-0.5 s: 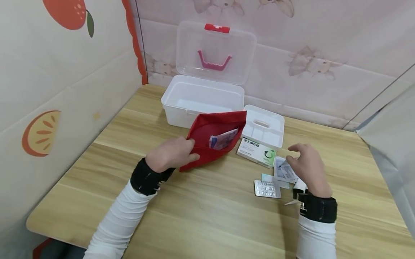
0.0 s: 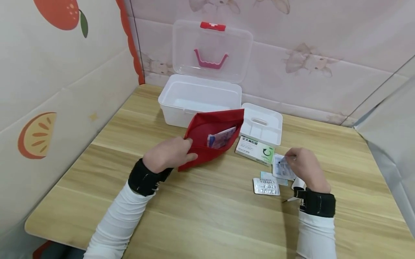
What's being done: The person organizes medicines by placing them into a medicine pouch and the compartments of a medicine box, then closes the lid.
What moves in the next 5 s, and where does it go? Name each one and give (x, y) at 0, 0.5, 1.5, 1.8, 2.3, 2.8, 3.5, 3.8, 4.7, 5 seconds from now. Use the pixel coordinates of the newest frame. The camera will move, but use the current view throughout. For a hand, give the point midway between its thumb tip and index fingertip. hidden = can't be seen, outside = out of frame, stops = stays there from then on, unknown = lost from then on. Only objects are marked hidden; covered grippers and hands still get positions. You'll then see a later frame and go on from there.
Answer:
folded twin wipe sachet: (285, 165) (281, 164) (245, 157) (236, 159) stops
silver pill blister pack: (266, 187) (266, 187) (266, 187) (266, 187) (262, 183) (268, 171) (262, 139) (250, 137) (224, 139) (219, 143)
right hand: (283, 158) (283, 153) (251, 150) (243, 158) (255, 184) (261, 164) (268, 136) (254, 134) (226, 136) (224, 138)

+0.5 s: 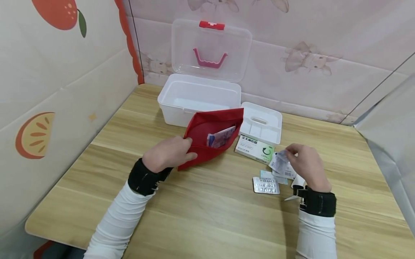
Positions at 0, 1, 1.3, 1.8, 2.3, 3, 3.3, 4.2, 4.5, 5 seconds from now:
folded twin wipe sachet: (281, 163) (245, 156) (236, 158) stops
silver pill blister pack: (266, 186) (266, 186) (266, 186) (262, 182) (267, 170) (261, 138) (250, 136) (224, 139) (218, 143) (219, 143)
right hand: (282, 152) (251, 150) (243, 157) (255, 183) (260, 163) (268, 135) (254, 133) (226, 135) stops

